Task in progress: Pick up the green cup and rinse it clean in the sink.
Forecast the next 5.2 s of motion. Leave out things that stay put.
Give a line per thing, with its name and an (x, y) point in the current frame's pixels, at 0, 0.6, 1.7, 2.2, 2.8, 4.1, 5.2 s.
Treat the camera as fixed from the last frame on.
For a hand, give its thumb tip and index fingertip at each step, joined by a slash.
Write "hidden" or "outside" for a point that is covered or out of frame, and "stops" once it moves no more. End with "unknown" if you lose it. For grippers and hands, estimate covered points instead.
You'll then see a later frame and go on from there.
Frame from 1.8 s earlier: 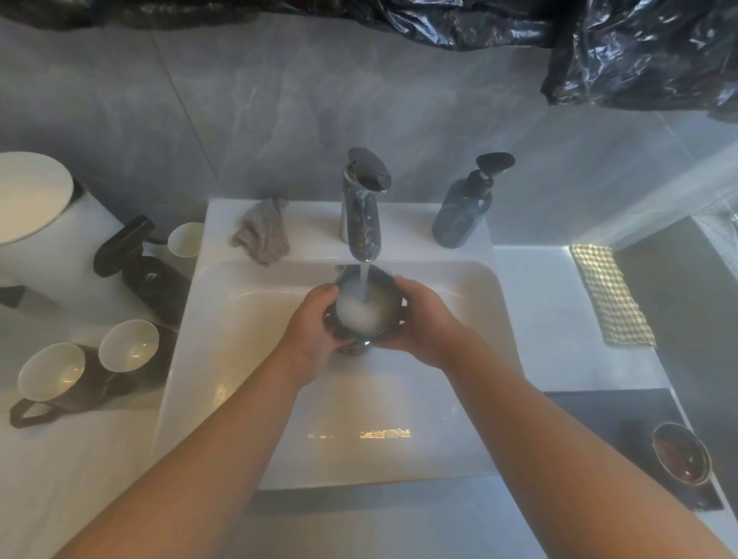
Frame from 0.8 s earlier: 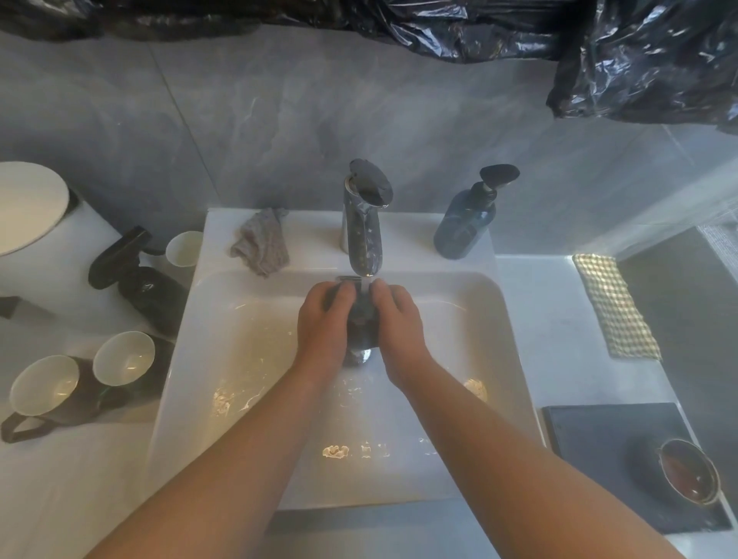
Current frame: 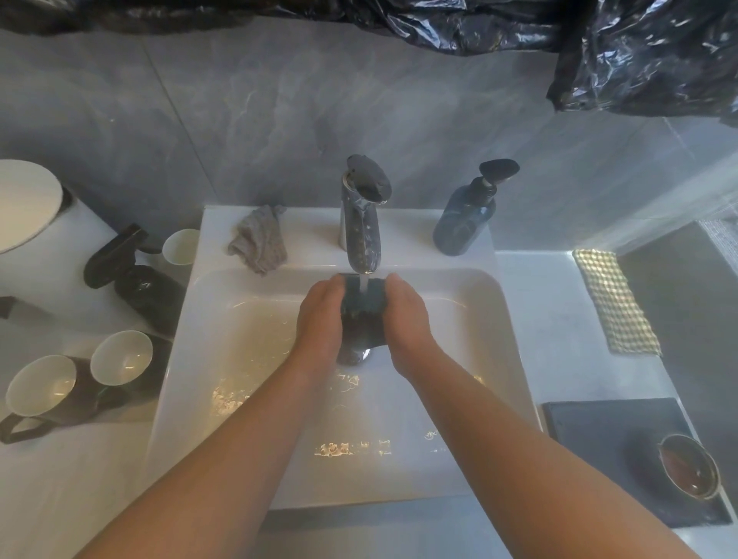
left hand: (345, 277)/(360, 282) (332, 272)/(355, 281) (337, 281)/(368, 304) (352, 271)/(358, 297) (337, 270)/(354, 285) (333, 277)/(349, 265) (331, 282)/(349, 287)
right hand: (391, 280)/(372, 296) (394, 269)/(372, 281) (394, 281)/(380, 296) (396, 286)/(368, 298) (402, 291)/(367, 301) (388, 289)/(368, 280) (382, 291)/(367, 299)

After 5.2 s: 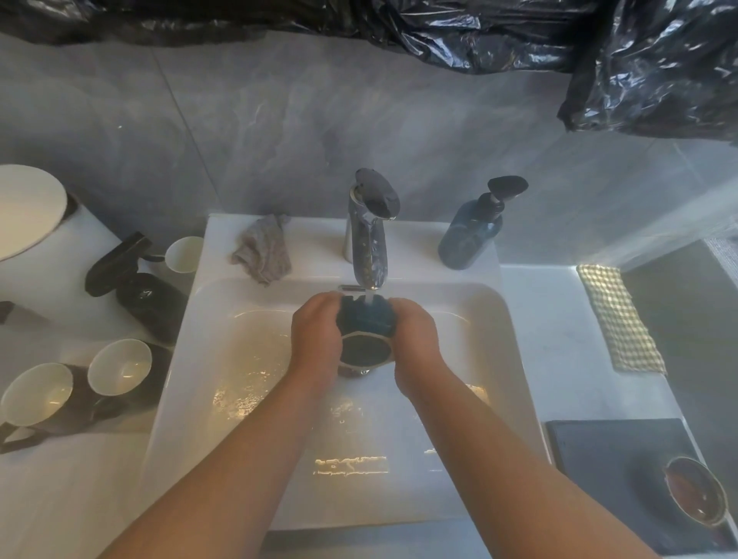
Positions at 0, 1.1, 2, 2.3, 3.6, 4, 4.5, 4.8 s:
left hand: (335, 295)/(353, 301) (325, 297)/(355, 309) (335, 313)/(367, 324) (335, 293)/(361, 312) (348, 298)/(365, 305) (349, 304)/(361, 304) (335, 293)/(354, 301) (339, 288)/(355, 303)
right hand: (387, 305)/(371, 313) (394, 309)/(368, 302) (396, 311)/(385, 297) (401, 318)/(376, 318) (390, 342)/(393, 325) (393, 334)/(375, 313) (387, 307)/(368, 314) (391, 298)/(390, 310)

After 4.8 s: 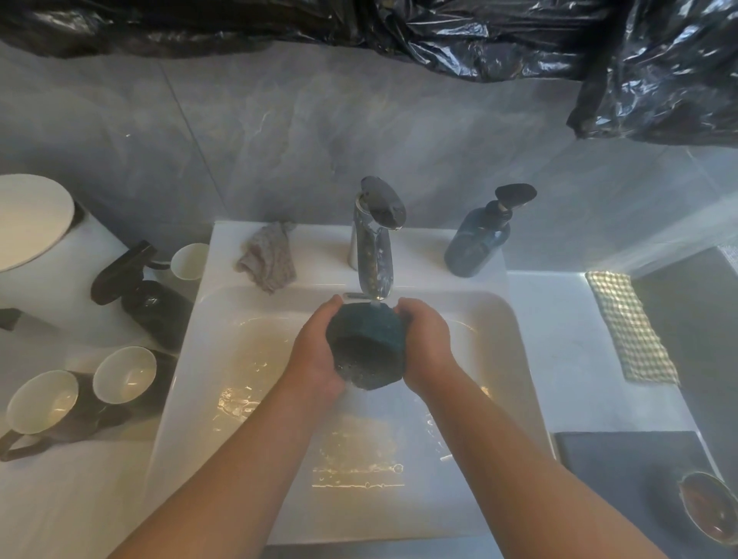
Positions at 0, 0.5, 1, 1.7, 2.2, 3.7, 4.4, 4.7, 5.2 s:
dark green faceted cup: (367, 343) (351, 341) (349, 340) (397, 337) (373, 333) (378, 342) (366, 342) stops
left hand: (344, 297)/(360, 312) (340, 311)/(358, 313) (345, 321)/(360, 314) (379, 290)/(379, 312) (346, 288)/(360, 303) (355, 332)/(370, 310) (343, 329)/(361, 326) (346, 330)/(366, 326) (348, 330)/(367, 325)
right hand: (396, 308)/(395, 320) (378, 306)/(362, 316) (381, 312)/(364, 319) (394, 328)/(375, 320) (400, 315)/(372, 313) (407, 308)/(382, 312) (369, 204)/(369, 214) (369, 202)/(363, 202) (370, 202)/(369, 213)

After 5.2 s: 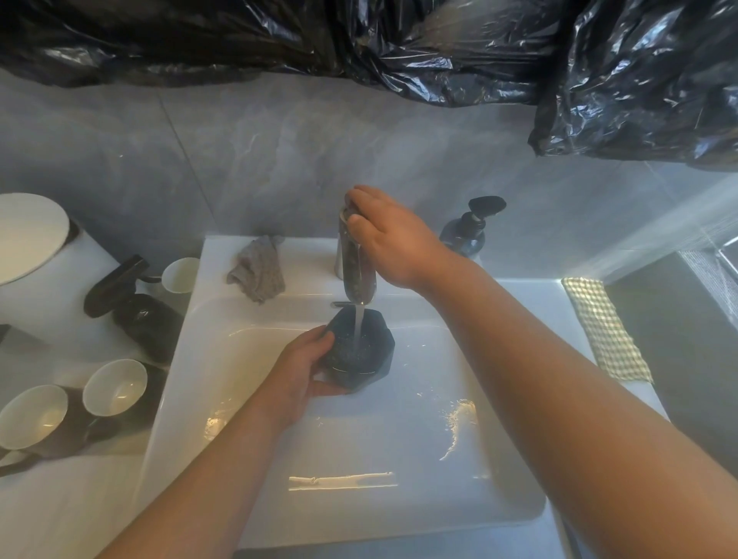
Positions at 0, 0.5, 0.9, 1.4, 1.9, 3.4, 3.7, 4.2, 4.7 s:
dark green faceted cup: (357, 348) (353, 353) (355, 368) (356, 403) (364, 409) (377, 426) (384, 427) (383, 432) (381, 442)
left hand: (336, 336)/(354, 331) (332, 340)/(348, 337) (328, 356)/(348, 353) (320, 390)/(347, 385) (337, 397)/(361, 408) (349, 432)/(355, 400) (355, 456)/(347, 390) (355, 443)/(355, 409) (365, 457)/(373, 432)
right hand: (353, 214)/(352, 225) (347, 234)/(347, 209) (418, 346)/(412, 339) (391, 386)/(386, 404) (397, 396)/(382, 409) (409, 449)/(393, 415) (408, 458)/(404, 406) (407, 461)/(397, 413) (413, 451)/(394, 407)

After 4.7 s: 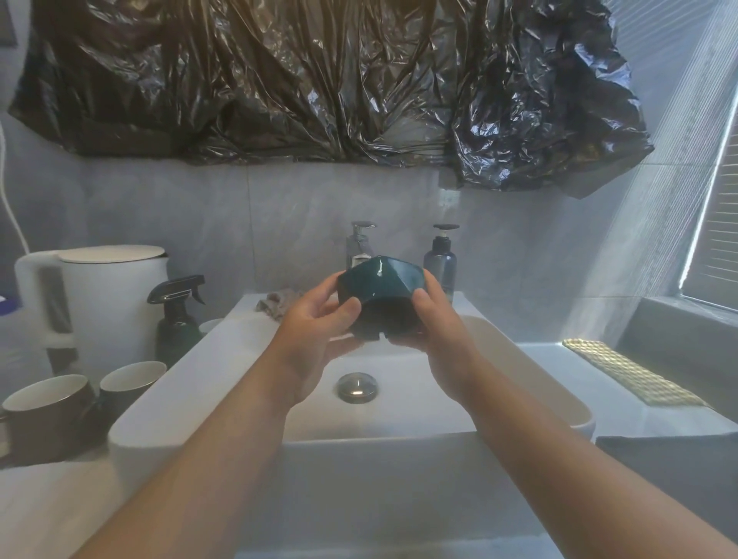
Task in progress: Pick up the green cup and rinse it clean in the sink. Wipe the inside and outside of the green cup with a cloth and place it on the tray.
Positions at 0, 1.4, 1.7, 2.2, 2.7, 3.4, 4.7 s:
dark green faceted cup: (382, 297) (196, 306) (281, 303) (367, 305) (374, 325) (367, 329) (373, 307)
small gray cloth: (277, 303) (291, 307) (354, 329) (396, 351) (402, 306) (439, 369) (407, 304)
left hand: (367, 300)/(373, 276) (179, 287)/(182, 290) (265, 277)/(266, 289) (368, 318)/(359, 302) (372, 326)/(373, 319) (355, 306)/(352, 318) (397, 311)/(372, 297)
right hand: (408, 292)/(389, 275) (310, 285)/(303, 286) (383, 267)/(369, 272) (388, 298)/(402, 297) (398, 303)/(392, 305) (417, 298)/(409, 319) (389, 314)/(402, 294)

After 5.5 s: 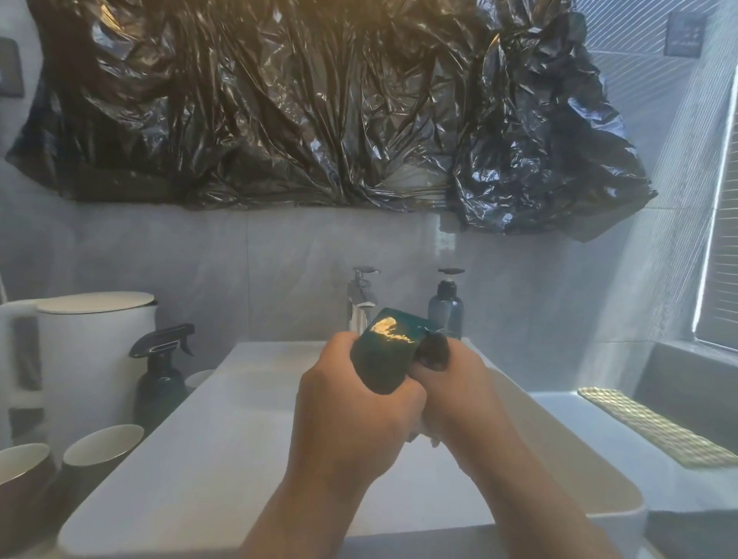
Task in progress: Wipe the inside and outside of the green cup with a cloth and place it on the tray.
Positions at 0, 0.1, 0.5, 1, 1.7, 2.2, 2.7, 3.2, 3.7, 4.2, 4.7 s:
dark green faceted cup: (392, 360) (397, 368) (397, 388) (395, 360) (374, 343) (400, 396) (368, 371) (378, 362) (366, 356) (387, 358) (398, 370)
small gray cloth: (432, 353) (432, 360) (427, 365) (432, 356) (415, 348) (431, 369) (404, 367) (405, 364) (406, 352) (428, 344) (430, 363)
left hand: (410, 388)/(390, 363) (420, 388)/(397, 364) (395, 412)/(402, 400) (411, 389)/(397, 355) (399, 368)/(376, 343) (408, 411)/(416, 401) (388, 373)/(382, 371) (395, 386)/(388, 371) (391, 360)/(383, 356) (411, 382)/(400, 362) (409, 399)/(394, 368)
right hand: (401, 368)/(399, 379) (409, 376)/(407, 373) (407, 363)/(409, 326) (404, 378)/(412, 394) (387, 358)/(405, 370) (406, 362)/(425, 360) (389, 372)/(376, 358) (402, 368)/(403, 373) (428, 344)/(403, 328) (404, 343)/(413, 351) (402, 388)/(416, 362)

